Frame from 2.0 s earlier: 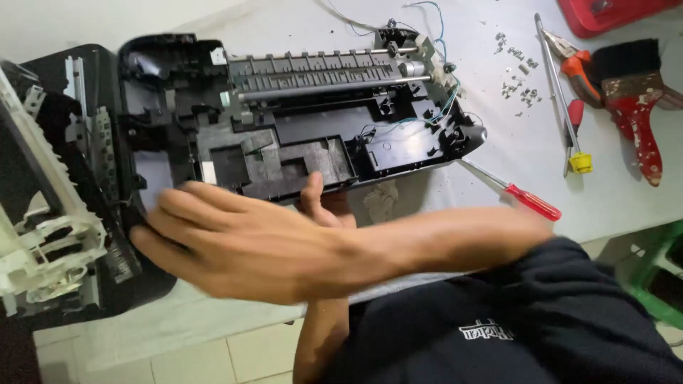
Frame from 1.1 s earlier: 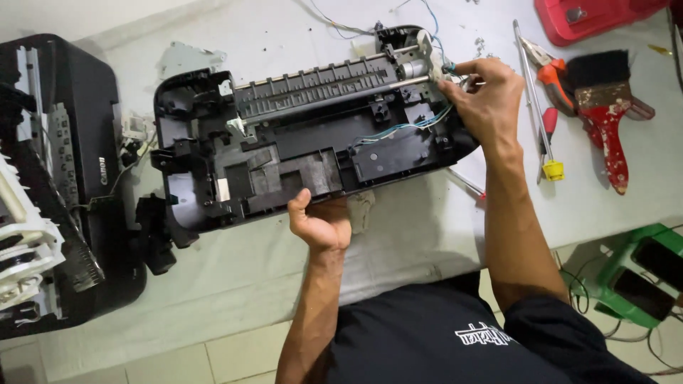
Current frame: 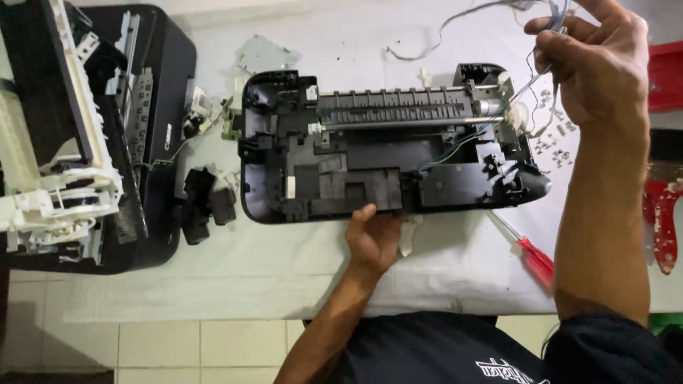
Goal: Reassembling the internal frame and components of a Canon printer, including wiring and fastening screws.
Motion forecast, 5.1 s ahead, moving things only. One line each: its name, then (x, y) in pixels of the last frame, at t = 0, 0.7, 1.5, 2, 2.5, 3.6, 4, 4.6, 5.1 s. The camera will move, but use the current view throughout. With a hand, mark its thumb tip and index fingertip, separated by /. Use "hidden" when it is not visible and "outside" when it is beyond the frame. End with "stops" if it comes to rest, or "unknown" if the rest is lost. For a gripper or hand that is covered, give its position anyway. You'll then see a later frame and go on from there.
black printer base frame with rollers: (393, 147) (405, 156) (405, 169) (395, 165) (397, 166) (405, 154) stops
blue, green and white wire harness: (528, 87) (522, 100) (524, 74) (493, 82) (480, 81) (500, 107) stops
gray flat ribbon cable: (480, 9) (525, 16) (453, 26) (476, 34) (414, 88) (490, 96) (526, 99) stops
small white plastic part: (425, 77) (425, 77) (425, 77) (425, 77) (425, 77) (351, 68) (323, 65) (250, 91) (263, 88)
left hand: (373, 205)/(387, 192) (387, 216)/(408, 204) (387, 219)/(400, 226) (382, 213)/(414, 225) (381, 215)/(418, 234) (409, 72)/(410, 79) (311, 60)/(321, 67) (251, 98)/(247, 84) (267, 96)/(258, 79)
right hand: (539, 40)/outside (513, 61)/(529, 12) (504, 107)/(521, 54) (462, 139)/(482, 92) (476, 122)/(485, 88) (502, 82)/(538, 43) (503, 174)/(507, 166) (445, 225)/(444, 212) (453, 220)/(455, 210)

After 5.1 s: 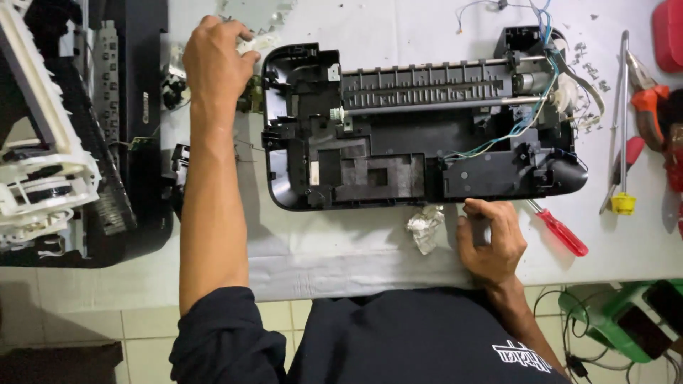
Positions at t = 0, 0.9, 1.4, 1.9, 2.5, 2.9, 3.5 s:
black printer base frame with rollers: (418, 124) (420, 122) (412, 127) (405, 127) (415, 120) stops
blue, green and white wire harness: (550, 85) (550, 85) (550, 85) (534, 108) (443, 154) (380, 189) (352, 246)
left hand: (256, 53)/(244, 32) (305, 188)/(269, 166) (294, 190)/(265, 169) (291, 191)/(263, 172) (312, 220)/(299, 199) (396, 213)/(389, 179) (303, 231)/(330, 209)
right hand: (466, 214)/(469, 204) (481, 191)/(575, 181) (543, 133)/(556, 127) (520, 107)/(538, 108) (412, 216)/(409, 223) (401, 238)/(396, 240) (407, 241)/(405, 244)

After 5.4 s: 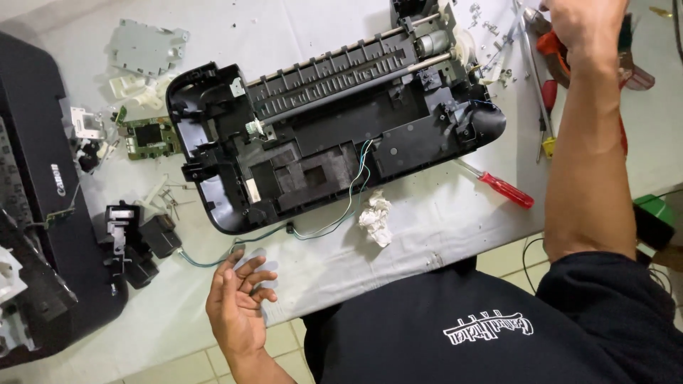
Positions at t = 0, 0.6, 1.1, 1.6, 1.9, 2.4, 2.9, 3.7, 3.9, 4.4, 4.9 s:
blue, green and white wire harness: (290, 228) (290, 228) (331, 205) (344, 220) (352, 226) (364, 228) (375, 199) (377, 197) (377, 193) (370, 188) (381, 185)
left hand: (229, 270)/(242, 253) (321, 231)/(299, 221) (316, 215)/(312, 210) (334, 253)/(330, 247) (341, 254)/(335, 259) (356, 263)/(349, 239) (362, 195)/(356, 193) (364, 207)/(367, 224) (367, 210)/(373, 224) (355, 214)/(354, 217) (362, 201)/(365, 201)

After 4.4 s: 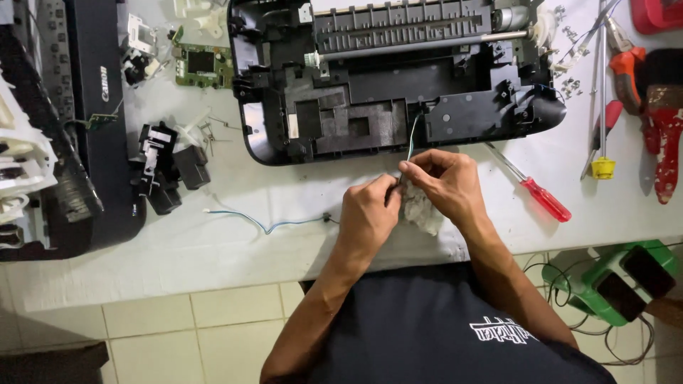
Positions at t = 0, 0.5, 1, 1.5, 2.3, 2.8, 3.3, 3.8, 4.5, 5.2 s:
blue, green and white wire harness: (402, 176) (415, 175) (411, 166) (300, 174) (372, 113) (364, 110) (366, 119) (374, 155) (422, 207) (372, 188)
crumpled white tissue: (422, 211) (422, 211) (422, 211) (437, 136) (399, 118) (403, 101) (384, 115) (502, 118) (434, 209) (434, 209)
left hand: (398, 187)/(397, 191) (415, 172)/(415, 174) (412, 173)/(409, 173) (373, 124)/(379, 124) (382, 116)/(380, 118) (360, 123)/(359, 130) (369, 124)/(369, 128) (372, 162)/(373, 165) (395, 226)/(408, 217) (355, 186)/(364, 173)
right hand: (401, 166)/(405, 167) (425, 150)/(420, 158) (427, 160)/(422, 159) (433, 143)/(427, 133) (388, 113)/(392, 102) (391, 99)/(395, 92) (366, 119)/(368, 105) (492, 116)/(498, 102) (414, 165)/(419, 166) (396, 165)/(406, 174)

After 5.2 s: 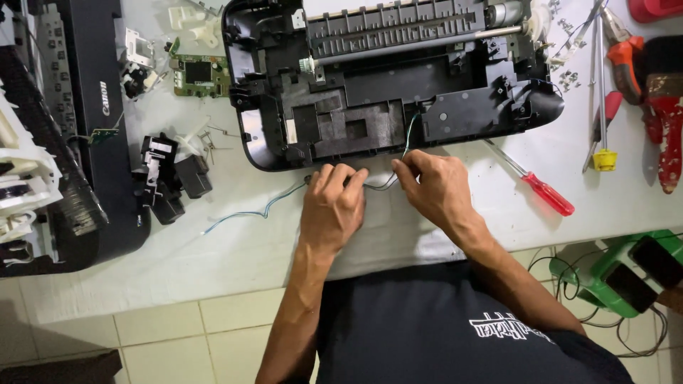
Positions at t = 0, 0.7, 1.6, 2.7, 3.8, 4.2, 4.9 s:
blue, green and white wire harness: (374, 188) (326, 186) (334, 189) (324, 186) (320, 187) stops
left hand: (356, 187)/(364, 173) (395, 175)/(389, 160) (398, 165)/(403, 153) (392, 151)/(387, 152) (388, 157)/(383, 157) (381, 163)/(375, 165) (391, 174)/(383, 174)
right hand: (397, 164)/(406, 173) (401, 171)/(402, 167) (413, 166)/(416, 164) (413, 161)/(416, 161) (412, 144)/(409, 142) (413, 143)/(410, 142) (419, 148)/(413, 139)

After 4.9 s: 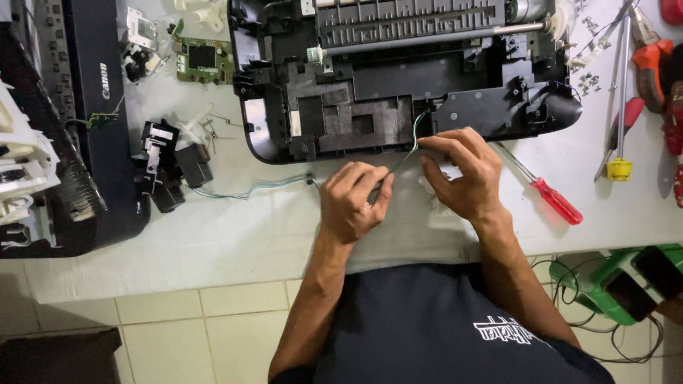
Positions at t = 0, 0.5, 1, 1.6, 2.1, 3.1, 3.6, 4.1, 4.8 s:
blue, green and white wire harness: (318, 185) (324, 192) (336, 188) (381, 199) (382, 201) (359, 204) stops
left hand: (394, 175)/(386, 174) (401, 177)/(394, 178) (415, 189)/(410, 189) (362, 167)/(362, 159) (362, 171)/(359, 159) (312, 161)/(243, 148) (313, 167)/(246, 150) (310, 168)/(243, 153) (300, 173)/(236, 158)
right hand: (425, 149)/(419, 140) (431, 159)/(423, 155) (423, 164)/(424, 170) (424, 159)/(432, 166) (424, 160)/(433, 169) (535, 112)/(566, 86) (531, 118)/(567, 92) (526, 113)/(597, 90) (526, 116)/(604, 91)

